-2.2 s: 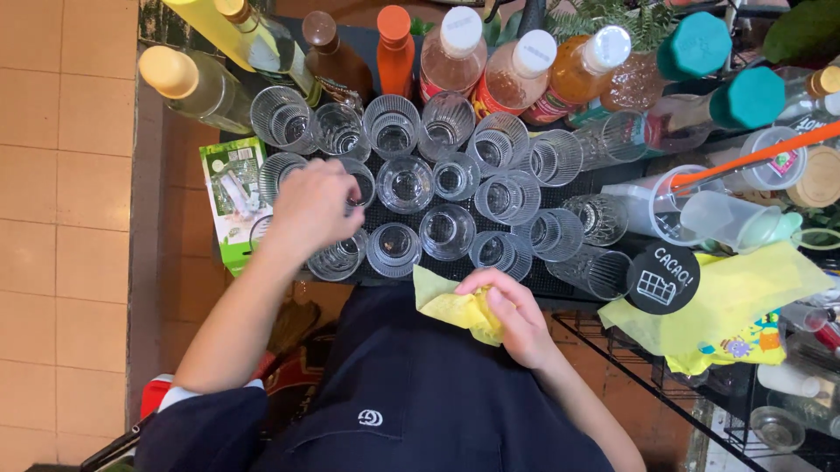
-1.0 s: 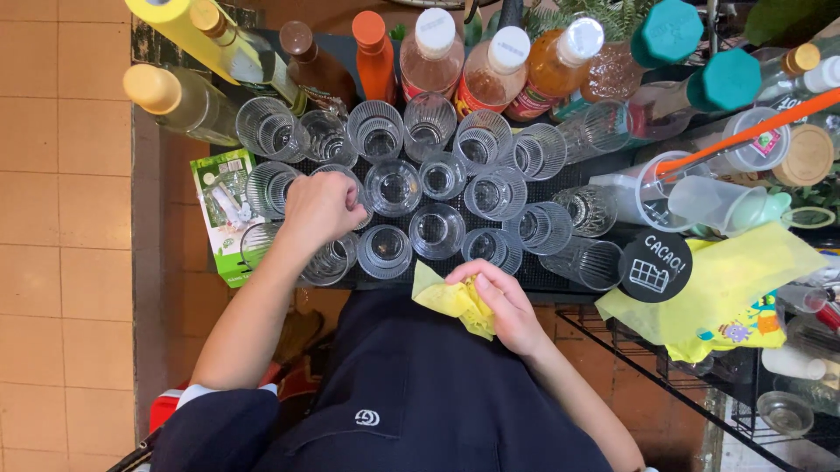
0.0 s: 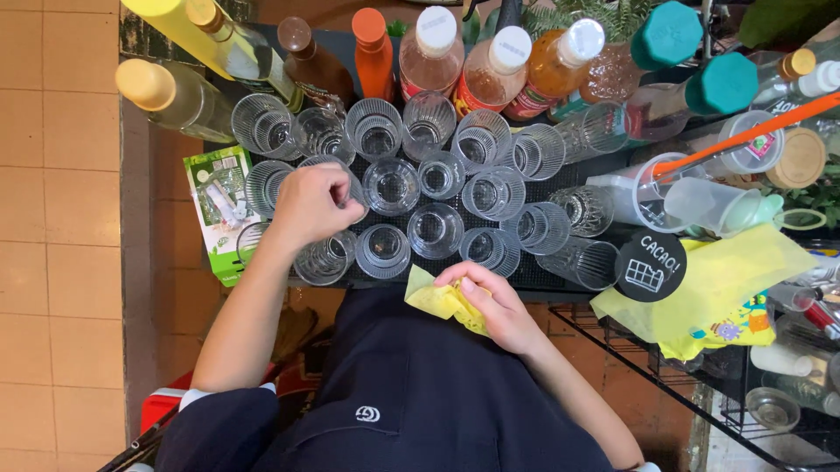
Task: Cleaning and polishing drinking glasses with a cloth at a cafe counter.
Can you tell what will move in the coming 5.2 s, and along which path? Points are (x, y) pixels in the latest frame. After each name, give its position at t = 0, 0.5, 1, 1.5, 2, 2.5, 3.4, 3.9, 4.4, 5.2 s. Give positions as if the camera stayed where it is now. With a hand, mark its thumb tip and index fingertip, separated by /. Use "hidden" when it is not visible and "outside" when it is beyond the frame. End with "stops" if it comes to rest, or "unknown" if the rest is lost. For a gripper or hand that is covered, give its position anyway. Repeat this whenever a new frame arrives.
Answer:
yellow cleaning cloth: (445, 300) (446, 302) (442, 303) (538, 257) (457, 297) (487, 266) (472, 290) (456, 322) (469, 321) (455, 227)
ribbed clear glass: (331, 184) (325, 175) (411, 238) (393, 245) (461, 285) (467, 270) (472, 284) (454, 312) (409, 256) (417, 254)
left hand: (353, 208)/(331, 208) (344, 189)/(320, 197) (383, 272)/(384, 260) (436, 307)/(406, 209) (461, 272)/(480, 247) (488, 311)/(476, 224) (456, 328)/(464, 261) (436, 364)/(455, 301) (385, 289)/(428, 206) (444, 281)/(430, 227)
right hand: (465, 282)/(439, 284) (462, 283)/(438, 286) (454, 293)/(415, 202) (502, 281)/(557, 200) (472, 312)/(440, 289) (466, 327)/(475, 308) (464, 334)/(462, 298) (495, 323)/(461, 299) (464, 385)/(462, 320) (442, 310)/(407, 253)

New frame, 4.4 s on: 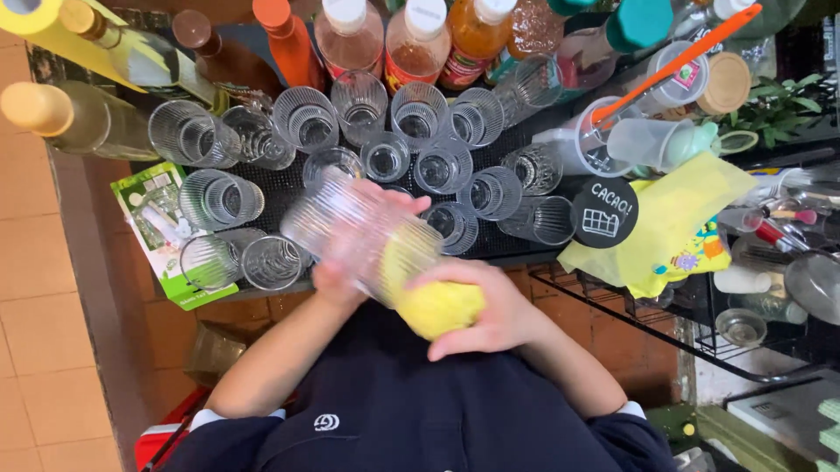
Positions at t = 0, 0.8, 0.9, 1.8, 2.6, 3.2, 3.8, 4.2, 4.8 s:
yellow cleaning cloth: (433, 298) (395, 204) (383, 224) (406, 213) (424, 238) (431, 262) (417, 284) (416, 293) (404, 275)
ribbed clear glass: (361, 240) (369, 237) (372, 224) (382, 254) (350, 231) (430, 263) (424, 291) (417, 300) (407, 277)
left hand: (336, 278)/(377, 185) (402, 260)/(378, 207) (394, 233)/(373, 194) (411, 318)/(394, 210) (390, 303)/(351, 181) (409, 269)/(423, 197) (385, 329)/(421, 253) (378, 334)/(407, 253) (374, 281)/(396, 217)
right hand: (434, 363)/(426, 298) (392, 292)/(349, 238) (384, 351)/(336, 299) (436, 223)/(384, 164) (399, 247)/(428, 229) (410, 250)/(430, 223) (420, 272)/(427, 237) (420, 279)/(417, 242) (387, 274)/(370, 236)

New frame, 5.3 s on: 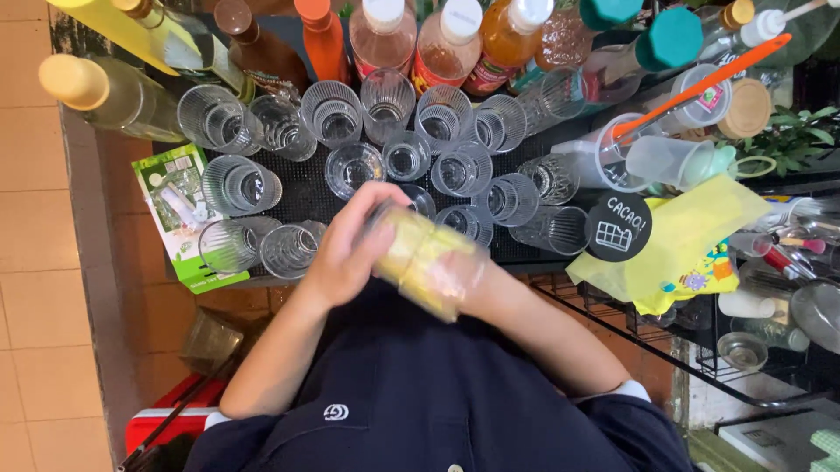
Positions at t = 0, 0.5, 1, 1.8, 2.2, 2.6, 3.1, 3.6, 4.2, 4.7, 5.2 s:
yellow cleaning cloth: (420, 257) (420, 253) (416, 256) (404, 241) (508, 183) (531, 213) (534, 240) (499, 215) (535, 223) (521, 233) (516, 233)
ribbed clear glass: (423, 258) (416, 258) (413, 252) (383, 230) (303, 165) (375, 248) (382, 278) (419, 238) (312, 166) (302, 186) (300, 188)
left hand: (388, 238)/(405, 204) (379, 290)/(386, 208) (381, 239)/(396, 198) (333, 207)/(355, 170) (277, 171)/(362, 171) (278, 231)/(359, 194) (291, 269)/(360, 205) (455, 290)/(491, 228) (338, 206)/(307, 119) (332, 218)/(298, 146) (325, 214)/(293, 148)
right hand: (411, 249)/(384, 216) (442, 261)/(411, 237) (427, 234)/(391, 213) (418, 240)/(409, 205) (521, 201)/(537, 155) (530, 222)/(551, 183) (481, 257)/(469, 217) (483, 240)/(462, 227) (601, 204)/(562, 185) (581, 214)/(553, 197) (564, 211)/(536, 199)

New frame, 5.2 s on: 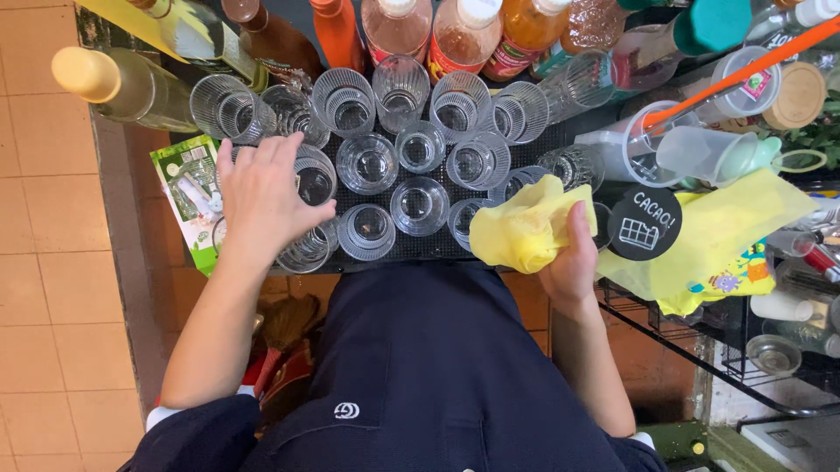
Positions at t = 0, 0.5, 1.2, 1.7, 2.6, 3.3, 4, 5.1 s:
yellow cleaning cloth: (530, 227) (516, 228) (511, 233) (514, 236) (488, 248) (488, 226) (491, 198) (469, 259)
ribbed clear glass: (307, 178) (320, 179) (325, 183) (311, 183) stops
smooth clear glass: (367, 164) (367, 164) (367, 164) (378, 161) (386, 164) (431, 208) (463, 204) (447, 261)
left hand: (333, 205)/(300, 137) (334, 206)/(306, 153) (344, 192)/(326, 152) (381, 195)/(369, 184) (381, 189)/(373, 182) (364, 182)/(349, 195) (449, 281)/(423, 169) (459, 268)/(458, 213)
right hand: (583, 204)/(553, 191) (567, 207)/(536, 195) (542, 213)/(522, 209) (549, 222)/(529, 214) (475, 257)/(468, 249) (511, 218)/(500, 204) (437, 255)/(443, 206) (466, 297)/(461, 256)

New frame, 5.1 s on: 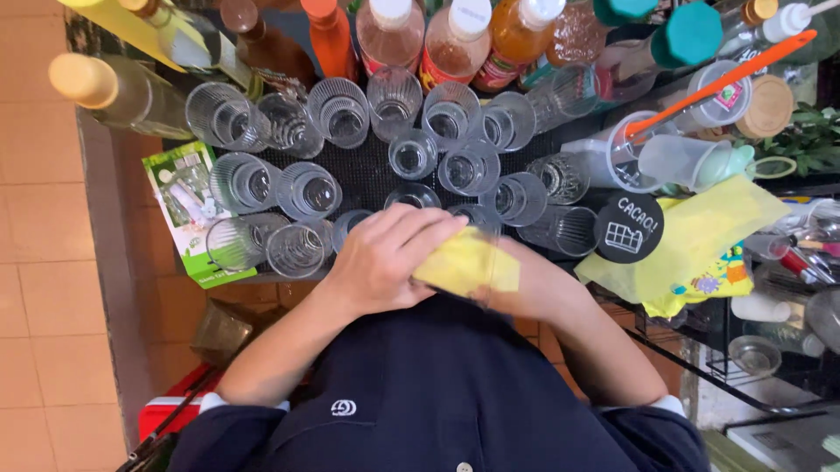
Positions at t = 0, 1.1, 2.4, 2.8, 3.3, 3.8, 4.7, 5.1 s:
yellow cleaning cloth: (466, 265) (459, 257) (475, 244) (451, 243) stops
smooth clear glass: (457, 260) (450, 250) (393, 208) (430, 235) (430, 236) (429, 236) (427, 236) (432, 231)
left hand: (459, 272)/(458, 219) (436, 252)/(444, 210) (336, 198)/(362, 166) (423, 282)/(404, 216) (426, 277)/(416, 205) (428, 276)/(417, 205) (402, 257)/(411, 201) (409, 230)/(411, 189)
right hand: (464, 302)/(459, 262) (454, 281)/(433, 240) (458, 282)/(445, 262) (455, 269)/(439, 223) (447, 263)/(446, 234) (443, 244)/(443, 229) (469, 254)/(434, 246) (439, 260)/(421, 243)

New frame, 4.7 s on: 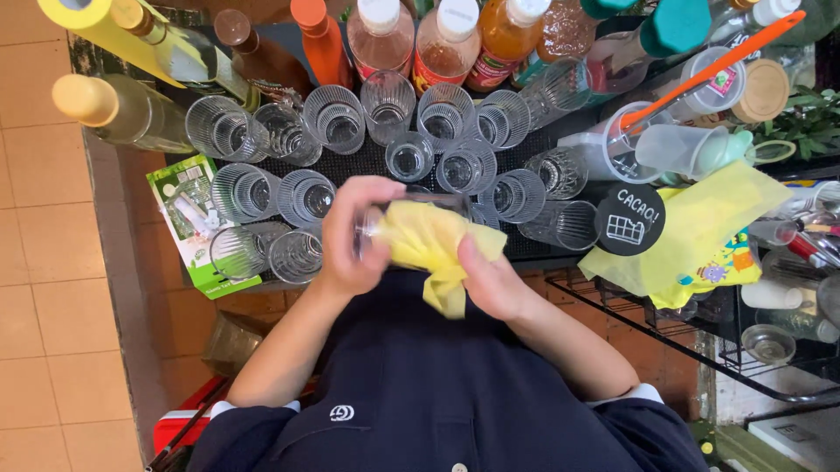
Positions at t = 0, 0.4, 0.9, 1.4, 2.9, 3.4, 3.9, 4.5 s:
yellow cleaning cloth: (437, 246) (437, 244) (443, 246) (449, 246) (465, 285) (482, 282) (472, 277) (511, 257)
smooth clear glass: (413, 232) (419, 227) (416, 237) (418, 238) (444, 261) (428, 275) (392, 251) (346, 167)
left hand: (387, 255)/(396, 198) (393, 228)/(396, 186) (407, 272)/(392, 210) (417, 288)/(398, 221) (418, 258)/(436, 215) (423, 290)/(434, 237) (385, 304)/(411, 211) (365, 205)/(333, 125)
right hand: (457, 249)/(423, 242) (428, 256)/(411, 239) (438, 268)/(424, 256) (446, 257)/(442, 243) (479, 324)/(464, 309) (466, 316)/(467, 299) (439, 303)/(440, 279) (512, 267)/(498, 266)

